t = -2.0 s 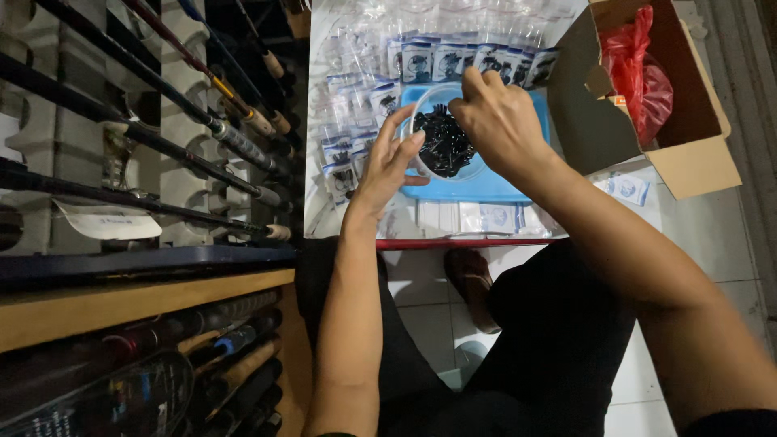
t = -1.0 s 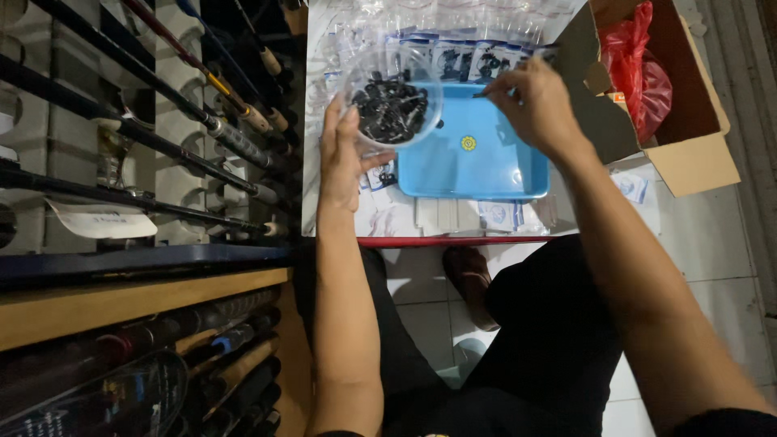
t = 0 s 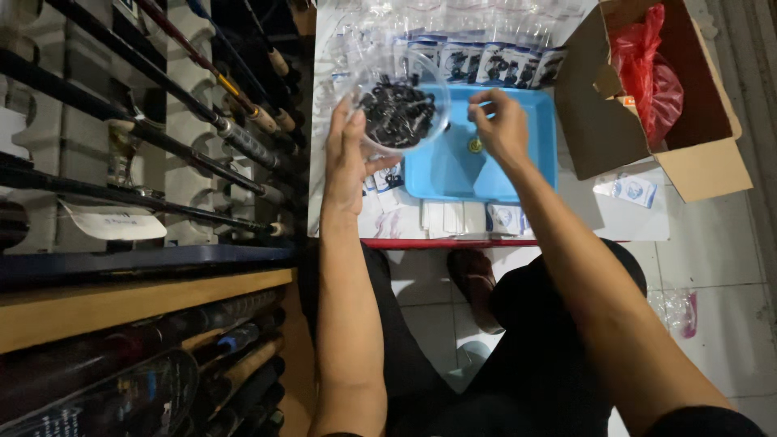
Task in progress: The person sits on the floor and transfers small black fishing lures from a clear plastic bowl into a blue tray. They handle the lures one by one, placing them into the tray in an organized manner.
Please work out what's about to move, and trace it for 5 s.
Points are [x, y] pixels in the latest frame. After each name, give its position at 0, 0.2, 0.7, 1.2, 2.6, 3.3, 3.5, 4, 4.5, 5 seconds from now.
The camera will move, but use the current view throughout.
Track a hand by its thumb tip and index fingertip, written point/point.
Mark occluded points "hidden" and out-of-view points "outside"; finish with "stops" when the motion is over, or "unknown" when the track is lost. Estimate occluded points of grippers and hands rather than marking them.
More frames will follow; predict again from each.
clear plastic bowl of black lures: [398, 102] [437, 122] [492, 151] [490, 142] [409, 99] [427, 107] [459, 121] [493, 157] [482, 131] [407, 98]
small black fishing lure: hidden hidden hidden [505, 104] [476, 131] hidden hidden hidden hidden [466, 127]
small black fishing lure: hidden hidden hidden hidden hidden hidden hidden hidden [503, 115] [475, 129]
left hand: [357, 110]/[353, 91] [399, 130]/[396, 102] [468, 152]/[460, 122] [463, 146]/[456, 123] [374, 113]/[358, 98] [398, 120]/[380, 95] [435, 130]/[420, 105] [481, 155]/[467, 123] [458, 140]/[442, 111] [375, 112]/[357, 93]
right hand: [469, 107]/[469, 100] [503, 89]/[499, 93] [492, 126]/[499, 122] [512, 104]/[510, 106] [480, 133]/[476, 123] [473, 110]/[474, 98] [515, 73]/[511, 71] [486, 143]/[487, 142] [515, 100]/[521, 98] [511, 113]/[488, 104]

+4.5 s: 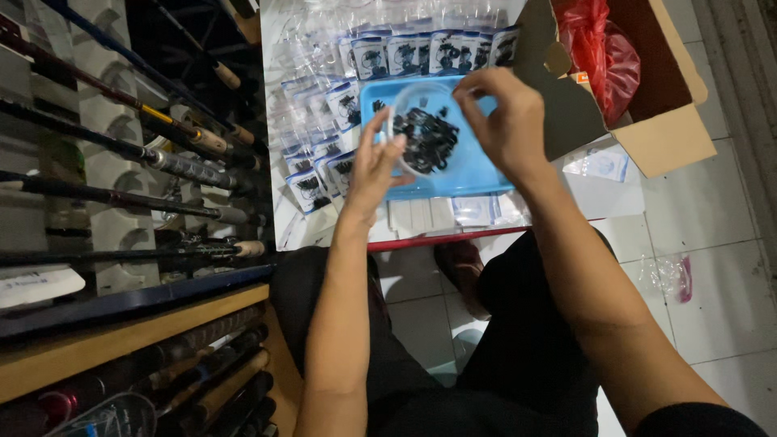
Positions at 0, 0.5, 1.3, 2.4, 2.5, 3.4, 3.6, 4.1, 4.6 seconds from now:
clear plastic bowl of black lures: [429, 129] [349, 102] [352, 103] [354, 105] [354, 105] [410, 125] [425, 133] [426, 133] [413, 121]
small black fishing lure: [444, 110] [432, 123] [432, 123] [424, 117] [422, 115] hidden hidden hidden hidden
left hand: [401, 142]/[388, 111] [314, 122]/[300, 102] [315, 120]/[303, 98] [316, 120]/[303, 100] [316, 120]/[303, 101] [381, 139]/[372, 108] [397, 143]/[390, 111] [399, 142]/[389, 113] [378, 136]/[372, 109]
right hand: [456, 93]/[460, 91] [467, 101]/[442, 95] [445, 105]/[438, 100] [427, 120]/[431, 115] [421, 124]/[420, 116] [436, 88]/[436, 83] [430, 119]/[423, 111] [447, 118]/[441, 125] [448, 80]/[448, 81]

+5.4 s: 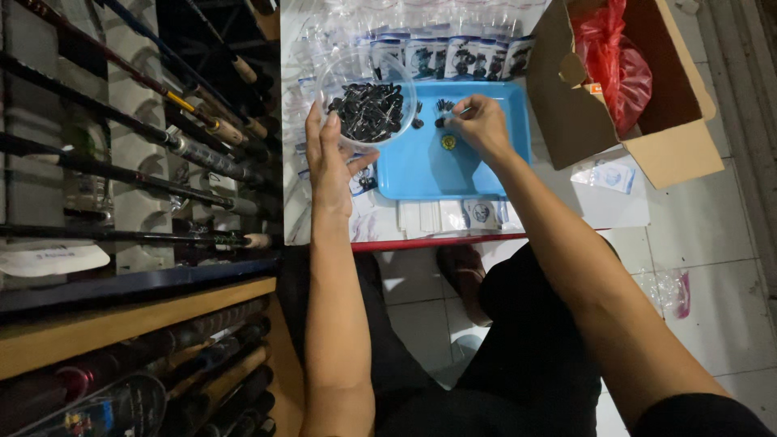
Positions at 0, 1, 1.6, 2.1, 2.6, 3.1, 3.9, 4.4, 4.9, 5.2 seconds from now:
clear plastic bowl of black lures: [368, 100] [451, 138] [441, 126] [437, 125] [433, 124] [432, 123] [377, 103] stops
small black fishing lure: hidden hidden [461, 104] [465, 91] [471, 88] [464, 95] [483, 120] [448, 165] stops
left hand: [330, 117]/[318, 102] [426, 144]/[412, 115] [407, 132]/[398, 107] [401, 132]/[397, 108] [400, 131]/[396, 109] [400, 131]/[395, 105] [348, 120]/[329, 100] stops
right hand: [447, 125]/[452, 114] [473, 121]/[462, 122] [472, 99]/[464, 96] [488, 76]/[473, 74] [475, 81]/[468, 80] [466, 90]/[460, 83] [492, 94]/[483, 91] [474, 153]/[472, 139] [455, 166]/[450, 159] [461, 166]/[448, 163]

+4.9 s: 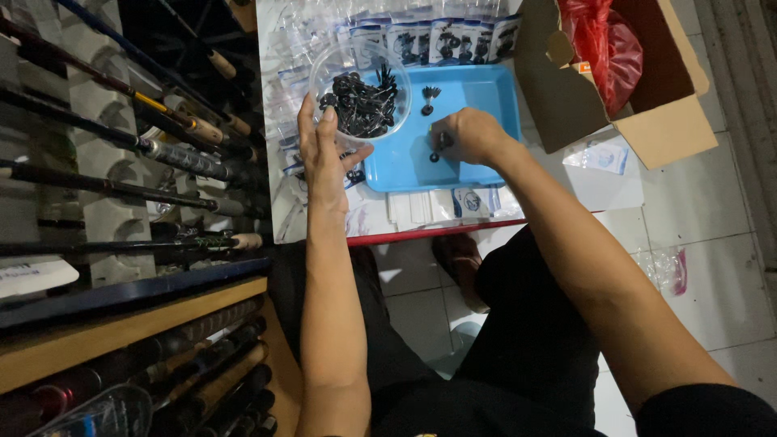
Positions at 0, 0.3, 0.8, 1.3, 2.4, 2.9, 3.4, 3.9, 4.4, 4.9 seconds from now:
small black fishing lure: [435, 155] [435, 155] [435, 155] [435, 155] [435, 155] [436, 151] [437, 139] [459, 122] stops
right hand: [443, 154]/[438, 147] [449, 153]/[435, 151] [460, 139]/[446, 140] [480, 115]/[469, 108] [457, 133]/[458, 129] [447, 147]/[441, 146] [447, 134]/[450, 134] [462, 122]/[457, 117] [457, 117]/[471, 118] [459, 115]/[481, 119]

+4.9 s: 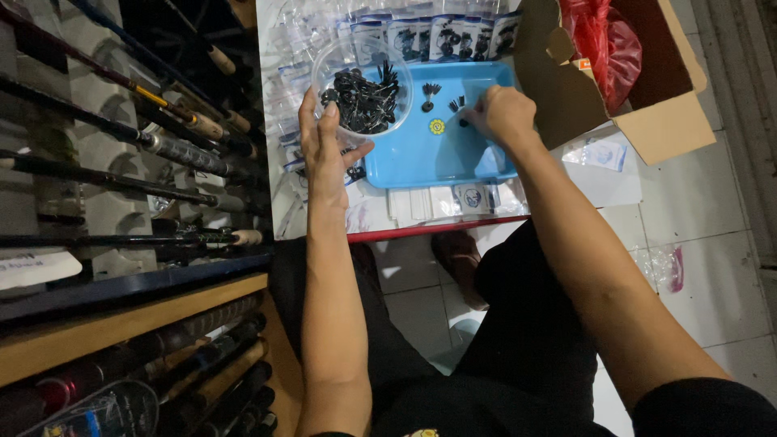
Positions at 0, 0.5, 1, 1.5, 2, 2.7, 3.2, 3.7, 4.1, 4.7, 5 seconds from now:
clear plastic bowl of black lures: [362, 89] [360, 89] [367, 91] [437, 115] [437, 112] [366, 87] [372, 90] [370, 88] [377, 89] [438, 114] [441, 115]
small black fishing lure: [464, 120] [460, 113] [455, 105] [455, 105] [455, 105] [455, 105] [455, 105] hidden hidden hidden hidden
left hand: [331, 110]/[317, 87] [330, 110]/[313, 87] [339, 110]/[319, 84] [417, 133]/[398, 91] [418, 128]/[398, 90] [348, 109]/[321, 84] [352, 111]/[325, 87] [348, 109]/[320, 86] [356, 111]/[328, 84] [417, 136]/[397, 91] [418, 134]/[398, 91]
right hand: [460, 111]/[482, 115] [460, 93]/[471, 97] [457, 73]/[472, 82] [446, 111]/[446, 100] [453, 93]/[445, 84] [465, 78]/[469, 71] [470, 81]/[465, 79] [449, 99]/[463, 101] [454, 88]/[468, 93] [420, 133]/[416, 105] [422, 114]/[424, 105]

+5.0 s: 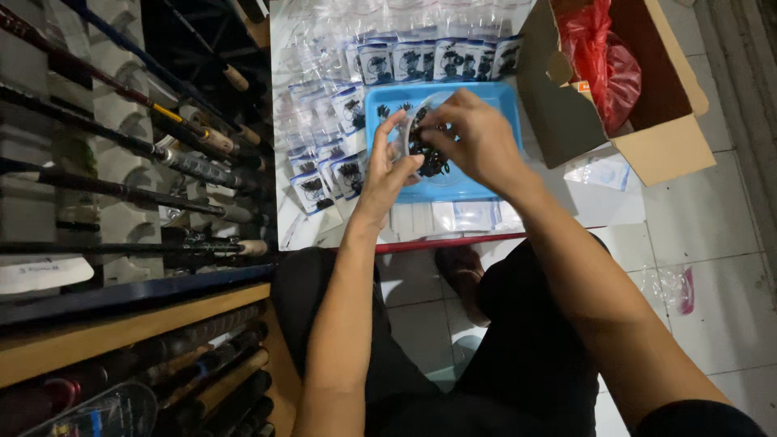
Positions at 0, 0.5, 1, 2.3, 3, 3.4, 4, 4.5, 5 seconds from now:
clear plastic bowl of black lures: [443, 136] [397, 114] [379, 110] [382, 113] [434, 132] [440, 137] [426, 127] [397, 116] [415, 124]
small black fishing lure: hidden [480, 93] [497, 119] [492, 117] hidden hidden [492, 123] stops
small black fishing lure: hidden hidden hidden hidden hidden hidden [476, 95] [491, 108] hidden
left hand: [420, 155]/[402, 112] [378, 136]/[350, 105] [359, 135]/[333, 108] [362, 136]/[336, 108] [412, 154]/[393, 113] [421, 156]/[402, 114] [406, 149]/[385, 113] [378, 137]/[354, 108] [396, 148]/[372, 111]
right hand: [425, 135]/[427, 127] [489, 91]/[486, 84] [500, 114]/[507, 110] [489, 114]/[508, 114] [430, 121]/[433, 116] [429, 132]/[433, 127] [492, 72]/[495, 77] [502, 114]/[500, 114] [482, 93]/[481, 95]

